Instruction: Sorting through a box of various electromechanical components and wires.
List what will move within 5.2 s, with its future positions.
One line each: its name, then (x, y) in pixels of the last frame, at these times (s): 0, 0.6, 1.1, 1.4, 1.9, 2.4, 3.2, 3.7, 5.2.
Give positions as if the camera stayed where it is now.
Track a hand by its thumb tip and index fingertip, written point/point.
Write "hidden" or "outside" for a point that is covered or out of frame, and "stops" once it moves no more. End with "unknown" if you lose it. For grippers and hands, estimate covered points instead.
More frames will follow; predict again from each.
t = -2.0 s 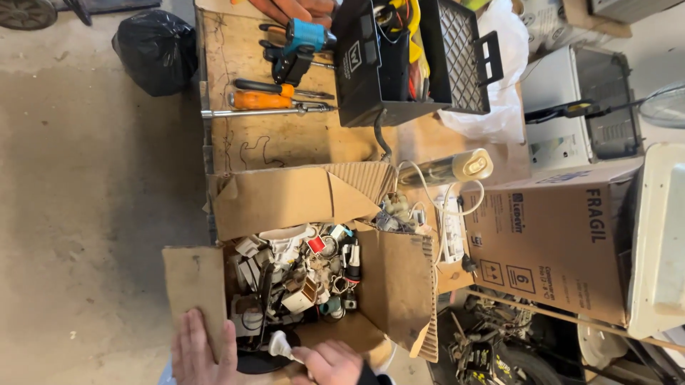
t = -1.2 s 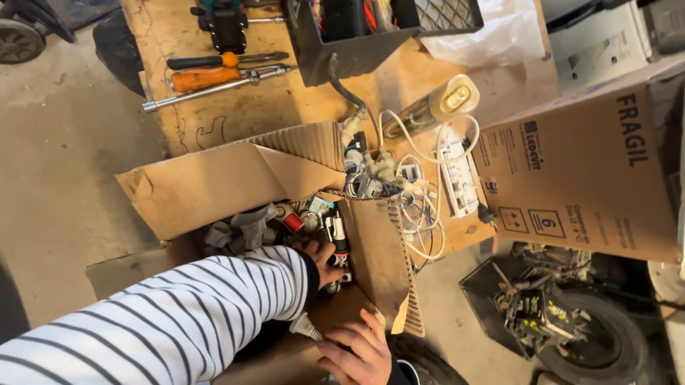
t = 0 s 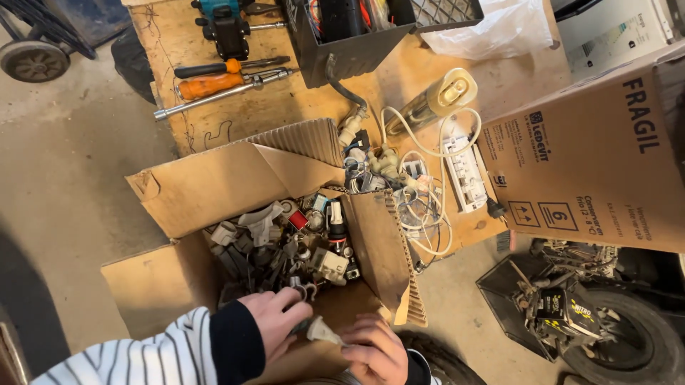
white electrical plug: (321, 332) (356, 340) (384, 347) (359, 336) (367, 333) (376, 333) (363, 338) stops
small white and teal switch: (301, 291) (336, 320) (319, 359) (331, 356) (344, 356) (350, 352) (336, 354) stops
white solenoid block with copper coil: (330, 266) (330, 266) (330, 266) (330, 266) hidden hidden (304, 262) (327, 270) (313, 285)
left hand: (290, 342)/(304, 316) (354, 368)/(350, 349) (357, 356)/(356, 357) (334, 358)/(333, 365) (328, 279)/(347, 250) (315, 265)/(326, 256) (304, 277)/(306, 247) (331, 292)/(329, 245) (309, 306)/(311, 254)
right hand: (351, 349)/(347, 348) (363, 355)/(375, 318) (351, 373)/(324, 333) (354, 362)/(321, 350) (350, 376)/(326, 358) (360, 364)/(335, 343) (347, 384)/(323, 342) outside/(320, 341) (350, 343)/(323, 342)

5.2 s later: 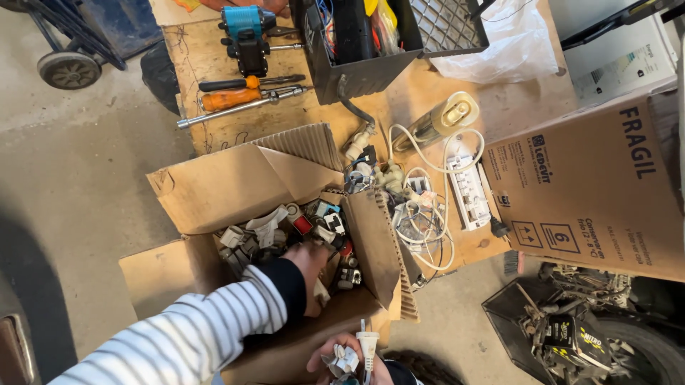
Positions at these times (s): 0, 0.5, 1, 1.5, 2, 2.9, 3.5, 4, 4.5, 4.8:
white electrical plug: (367, 343) (369, 338) (370, 331) (389, 307) (383, 307) (382, 313) (383, 315) (382, 313) stops
white solenoid block with copper coil: (319, 291) (340, 326) (366, 370) (387, 354) (382, 353) (374, 350) stops
left hand: (315, 310)/(318, 259) (357, 359)/(362, 347) (295, 255)/(297, 250) (324, 281)/(337, 276) (333, 281)/(328, 282) (345, 216)/(343, 212) (327, 261)/(322, 254) (344, 233)/(327, 200) (323, 214)/(322, 202) (321, 205)/(322, 193)

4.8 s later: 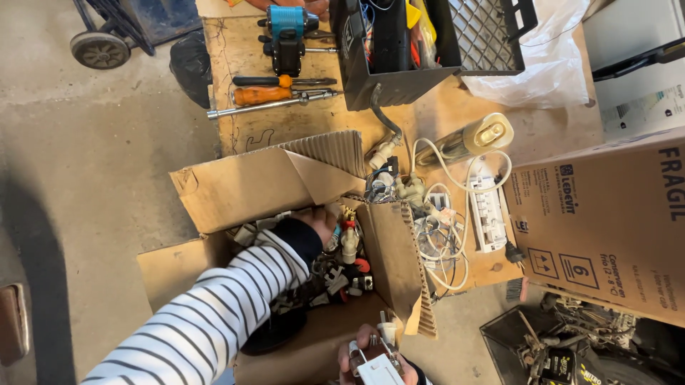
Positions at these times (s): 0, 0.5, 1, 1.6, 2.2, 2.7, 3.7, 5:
white electrical plug: (386, 330) (390, 330) (389, 327) (392, 326) (395, 329) (398, 325) (397, 325) (405, 324)
white solenoid block with copper coil: (378, 369) (383, 371) (383, 367) (388, 367) stops
gray boxy component: hidden (258, 305) (258, 305) (258, 305) (258, 305) hidden hidden (270, 294)
left hand: (325, 223)/(327, 211) (320, 227)/(316, 227) (315, 260)/(325, 253) (327, 250)/(343, 227) (327, 335)/(322, 324) (310, 262)/(306, 259) (334, 259)/(330, 250) (269, 277)/(270, 277)
right hand: (406, 380)/(362, 341) (412, 384)/(366, 341) (410, 370)/(366, 337) (397, 349)/(369, 335) (405, 365)/(369, 338) (421, 376)/(372, 337) (420, 368)/(369, 339) (427, 370)/(375, 338)

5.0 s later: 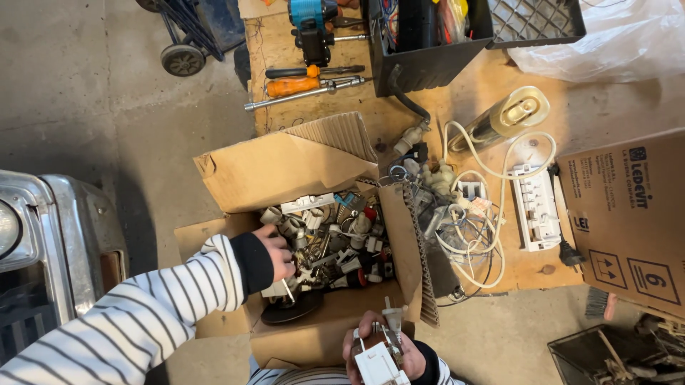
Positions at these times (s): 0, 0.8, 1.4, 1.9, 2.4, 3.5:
white electrical plug: (393, 318) (388, 312) (364, 315) (371, 319) (377, 322) (357, 322)
white solenoid block with copper coil: (376, 363) (387, 358) (363, 360) (370, 363) (377, 366) (352, 368)
left hand: (278, 270)/(279, 270) (294, 279)/(290, 277) (319, 240)/(316, 233) (371, 235)/(375, 233) (335, 249)/(335, 248) (338, 243)/(338, 237)
right hand: (410, 366)/(363, 331) (399, 351)/(367, 324) (391, 353)/(346, 324) unknown

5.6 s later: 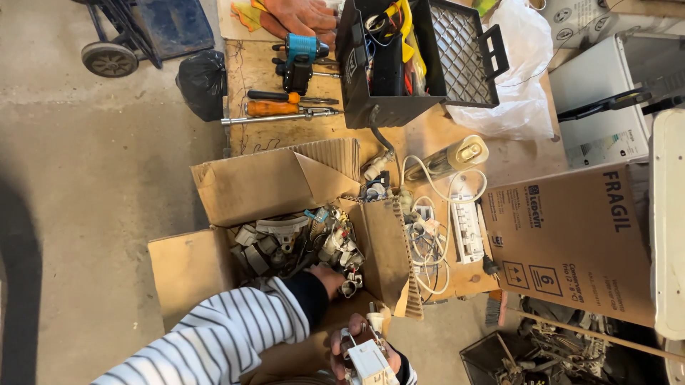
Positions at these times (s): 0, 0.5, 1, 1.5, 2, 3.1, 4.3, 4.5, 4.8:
white electrical plug: hidden (377, 327) (372, 323) (379, 323) (379, 327) (402, 324) (401, 327) (392, 328) (397, 330)
white solenoid block with copper coil: hidden (371, 369) (369, 369) (376, 369) (381, 370) (397, 358) (390, 353) (380, 352) (385, 355)
black round disc: (273, 326) (273, 326) (282, 317) (278, 320) (322, 328) (348, 300) stops
curved white plastic piece: (281, 227) (281, 227) (281, 227) (281, 227) (281, 227) hidden (309, 299) (339, 277) (344, 281)
left hand: (330, 282)/(330, 279) (279, 293)/(281, 277) (269, 336)/(259, 335) (262, 338)/(260, 337) (302, 362)/(310, 339) (289, 267)/(286, 212) (292, 323)/(299, 288) (325, 301)/(329, 272) (331, 305)/(348, 278)

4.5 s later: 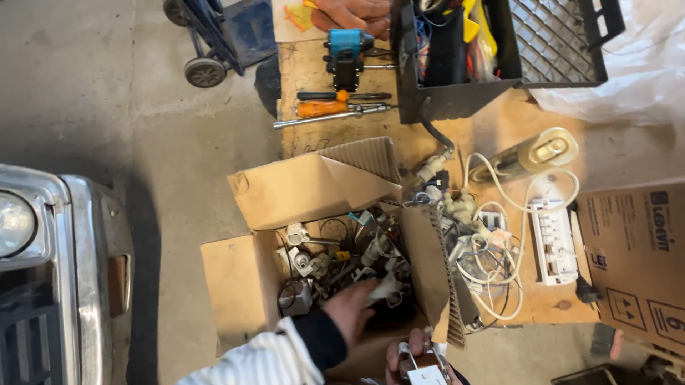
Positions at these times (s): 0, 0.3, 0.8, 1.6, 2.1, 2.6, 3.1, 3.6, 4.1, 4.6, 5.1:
white electrical plug: (439, 349) (439, 351) (439, 346) (449, 343) (451, 343) (450, 342) (448, 339) (446, 338) (445, 336) (443, 342) (445, 346)
curved white plastic piece: (383, 289) (387, 294) (384, 226) (402, 212) stops
gray boxy component: (295, 297) (295, 297) (295, 297) (295, 297) (295, 297) (295, 297) (295, 297) (295, 297) (295, 297) (305, 293) (308, 255)
left hand: (367, 311)/(371, 282) (371, 316)/(389, 290) (377, 220)/(379, 208) (329, 266)/(344, 265) (323, 245)/(332, 243) (333, 237)/(337, 221) (323, 244)/(329, 225) (300, 235)/(293, 231) (323, 230)/(322, 222) (303, 302)/(316, 272) (300, 275)/(307, 243)
right hand: (452, 377)/(419, 342) (456, 379)/(428, 341) outside/(419, 342) outside/(423, 343) outside/(424, 344) outside/(423, 342) outside/(421, 340) outside/(418, 340) outside/(416, 340) outside/(414, 344) outside/(417, 346)

